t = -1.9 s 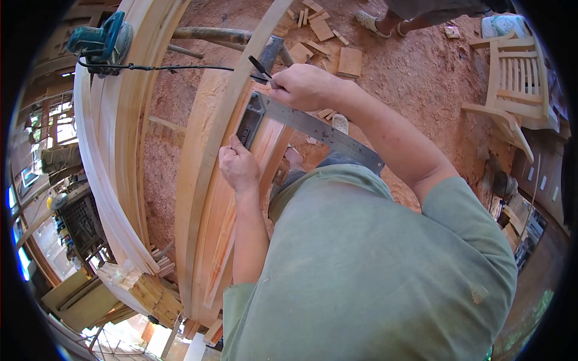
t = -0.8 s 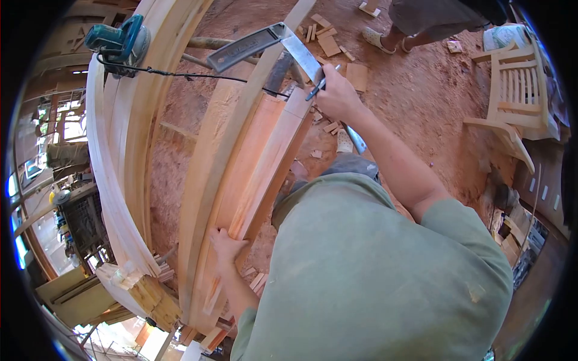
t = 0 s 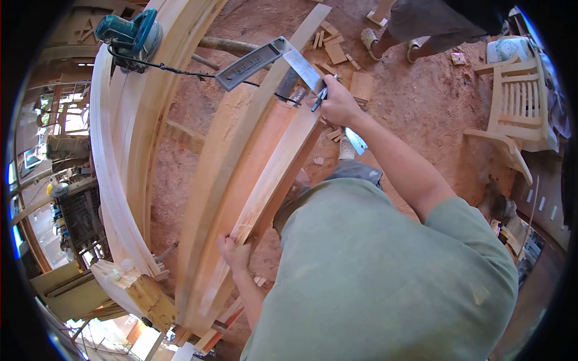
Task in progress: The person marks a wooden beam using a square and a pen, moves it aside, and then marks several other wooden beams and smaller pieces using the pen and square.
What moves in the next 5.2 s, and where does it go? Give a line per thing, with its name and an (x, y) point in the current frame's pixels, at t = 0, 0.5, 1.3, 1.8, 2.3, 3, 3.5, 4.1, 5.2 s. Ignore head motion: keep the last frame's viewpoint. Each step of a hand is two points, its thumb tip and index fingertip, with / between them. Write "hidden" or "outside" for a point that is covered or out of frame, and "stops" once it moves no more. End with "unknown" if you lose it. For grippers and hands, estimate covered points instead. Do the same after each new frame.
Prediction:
metal try square: (303, 69) (312, 124) (310, 134) (309, 134) (310, 134) (317, 138) (316, 141) (314, 137) (313, 134)
pen with black cap: (322, 96) (341, 146) (329, 147) (332, 143) (332, 144) (376, 120) (327, 121) (339, 126) (342, 144)
narrow pale wooden beam: (258, 199) (246, 225) stops
left hand: (254, 238)/(236, 236) (247, 150)/(249, 148) (260, 147)/(261, 159) stops
right hand: (310, 101)/(321, 91) (326, 149)/(339, 136) (322, 142)/(321, 128) (324, 141)/(320, 129) (325, 141)/(320, 130) (348, 115)/(342, 110) (312, 123)/(310, 116) (327, 129)/(324, 125) (329, 144)/(332, 135)

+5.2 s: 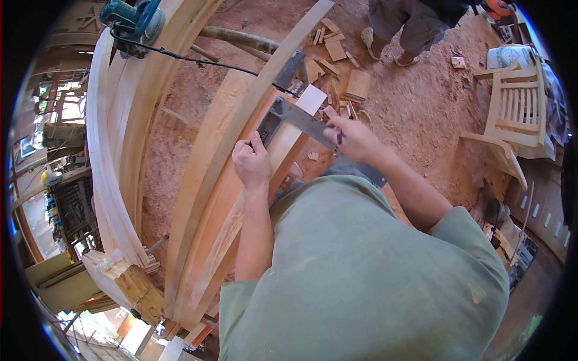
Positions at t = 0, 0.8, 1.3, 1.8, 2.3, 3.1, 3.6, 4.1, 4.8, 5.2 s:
metal try square: (309, 125) (341, 68) (315, 60) (318, 58) (341, 137) (202, 165) (213, 178) (201, 220) (203, 211) (206, 220)
pen with black cap: (339, 135) (354, 99) (332, 92) (334, 82) (349, 179) (235, 171) (243, 180) (227, 227) (219, 207) (220, 219)
narrow pale wooden beam: (237, 217) (261, 193) (254, 188) (241, 213) (213, 260) (200, 253) (214, 259) (213, 287) stops
left hand: (256, 134)/(255, 150) (261, 211)/(243, 202) (253, 209)/(239, 201) (254, 206)/(239, 199) (228, 259)/(211, 257) (206, 244)/(200, 242) (230, 255)/(213, 250) (216, 283)/(207, 280) stops
right hand: (326, 135)/(328, 126) (336, 100)/(347, 94) (316, 94)/(329, 87) (315, 88)/(327, 78) (326, 163)/(334, 152) (226, 177)/(226, 167) (238, 189)/(234, 175) (226, 228)/(218, 223) (225, 217)/(212, 205) (229, 228)/(217, 217)

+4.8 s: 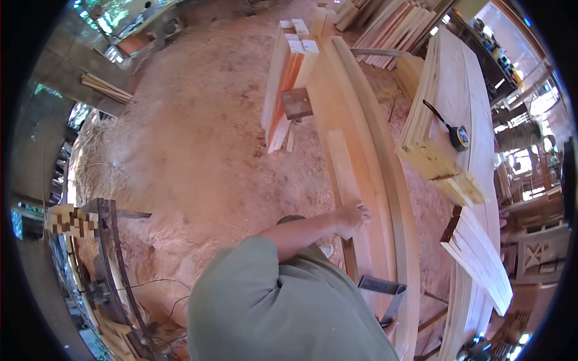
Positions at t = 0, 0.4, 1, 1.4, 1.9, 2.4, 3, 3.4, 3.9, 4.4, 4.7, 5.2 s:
metal try square: (396, 302) (391, 304) (360, 199) (355, 173) (351, 172) (348, 172) (347, 172) (348, 173) (345, 172) (371, 161) (337, 144) (338, 101)
pen with black cap: (387, 324) (383, 325) (376, 219) (383, 168) (368, 160) (363, 155) (360, 153) (361, 152) (356, 150) (338, 147) (386, 221) (374, 303)
narrow pale wooden beam: (355, 230) (353, 230) (358, 234) (358, 234) (358, 234) (358, 234) (358, 234) (358, 234) (358, 234) (358, 234) (358, 234) (347, 240)
left hand: (352, 232)/(354, 229) (350, 232)/(354, 228) (337, 211)/(329, 204) (345, 194)/(341, 197) (346, 194)/(344, 194) (346, 192)/(342, 193) (345, 192)/(341, 193) (346, 192)/(341, 196) (346, 191)/(341, 194) (345, 191)/(341, 193) (325, 171)/(318, 171) (330, 125)/(323, 120)
right hand: (378, 315)/(391, 315) (373, 319)/(385, 319) (370, 218)/(380, 205) (378, 159)/(371, 157) (360, 156)/(357, 156) (355, 154)/(354, 158) (349, 152)/(350, 157) (351, 151)/(350, 156) (346, 150)/(347, 155) (330, 149)/(332, 151) (376, 213)/(381, 206) (354, 303)/(370, 295)

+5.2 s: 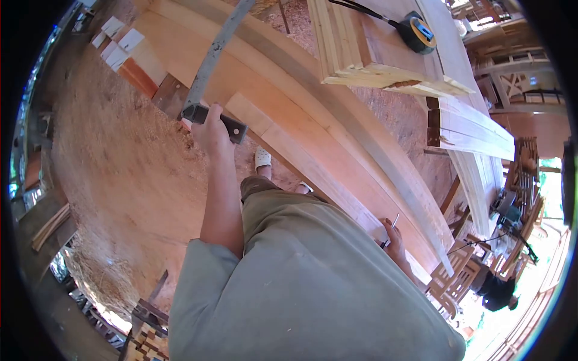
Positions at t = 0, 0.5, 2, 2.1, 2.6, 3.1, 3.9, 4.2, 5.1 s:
metal try square: (208, 68) (217, 70) (268, 122) (268, 122) (268, 124) (266, 124) (259, 125) (274, 117) (226, 61)
pen with black cap: (390, 231) (384, 235) (278, 102) (276, 102) (265, 99) (262, 99) (256, 93) (296, 88) (395, 246)
narrow pale wooden beam: (327, 183) (319, 182) (292, 169) (292, 169) (292, 169) (292, 169) (292, 169) (292, 169) (332, 193)
left hand: (219, 105)/(209, 102) (223, 100)/(211, 99) (280, 148)/(277, 149) (278, 148)/(276, 149) (281, 148)/(279, 149) (280, 147)/(277, 149) (275, 143)/(274, 145) (276, 148)/(276, 152) (227, 87)/(213, 93)
right hand: (373, 242)/(382, 225) (363, 245)/(377, 230) (266, 109)/(264, 110) (265, 108)/(264, 109) (253, 107)/(256, 110) (250, 108)/(255, 109) (246, 107)/(253, 108) (276, 89)/(276, 87) (378, 251)/(392, 239)

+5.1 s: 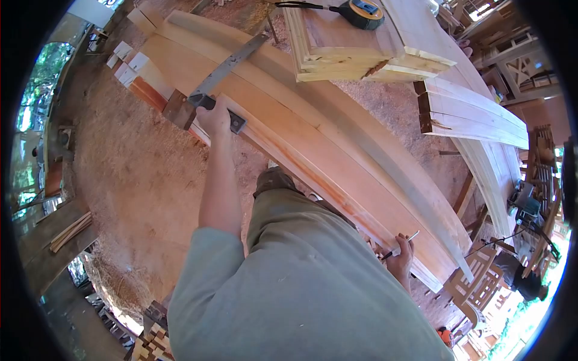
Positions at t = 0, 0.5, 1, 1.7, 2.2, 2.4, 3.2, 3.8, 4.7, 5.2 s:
metal try square: (219, 74) (206, 82) (196, 91) (243, 115) (237, 119) (237, 121) (236, 123) (233, 125) (248, 93) (191, 76)
pen with black cap: (400, 246) (398, 243) (396, 234) (309, 135) (254, 104) (248, 101) (240, 99) (238, 100) (226, 121) (393, 235)
narrow pale wooden beam: (325, 190) (308, 181) (318, 169) (307, 172) (307, 172) (307, 172) (307, 172) (307, 172) (307, 172) (313, 173)
left hand: (221, 96)/(211, 103) (207, 112)/(202, 112) (208, 120)/(204, 123) (263, 142)/(263, 145) (263, 142)/(262, 141) (263, 142)/(262, 142) (264, 142)/(263, 146) (262, 141)/(263, 144) (256, 138)/(255, 141) (198, 108)/(194, 108)
right hand: (382, 253)/(396, 239) (375, 255)/(392, 240) (375, 242)/(393, 229) (299, 136)/(294, 132) (245, 112)/(245, 111) (239, 110)/(240, 110) (229, 108)/(237, 111) (228, 111)/(235, 112) (212, 121)/(214, 118) (378, 242)/(388, 223)

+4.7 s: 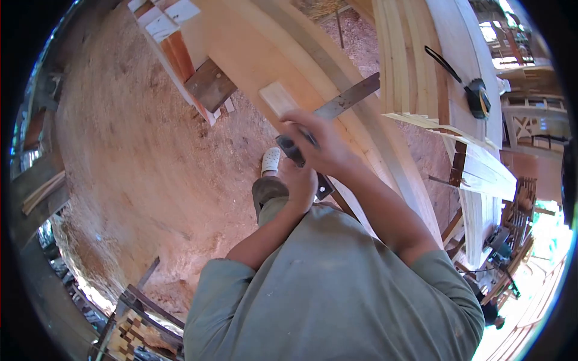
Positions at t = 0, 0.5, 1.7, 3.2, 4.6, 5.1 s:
metal try square: (332, 107) (276, 54) (301, 34) (321, 65) stops
pen with black cap: (307, 136) (400, 258) (395, 258) (389, 285) (466, 215) (486, 203)
narrow pale wooden beam: (350, 203) (337, 187) (336, 190) (365, 242) (454, 206) (473, 197)
left hand: (315, 154)/(311, 155) (252, 98)/(242, 94) (251, 66)/(241, 64) (250, 94)/(239, 93) (292, 186)/(291, 170) (434, 173)/(422, 166)
right hand: (288, 130)/(289, 125) (387, 262)/(397, 247) (384, 260)/(396, 250) (398, 279)/(391, 281) (469, 210)/(471, 212) (487, 196)/(491, 201)

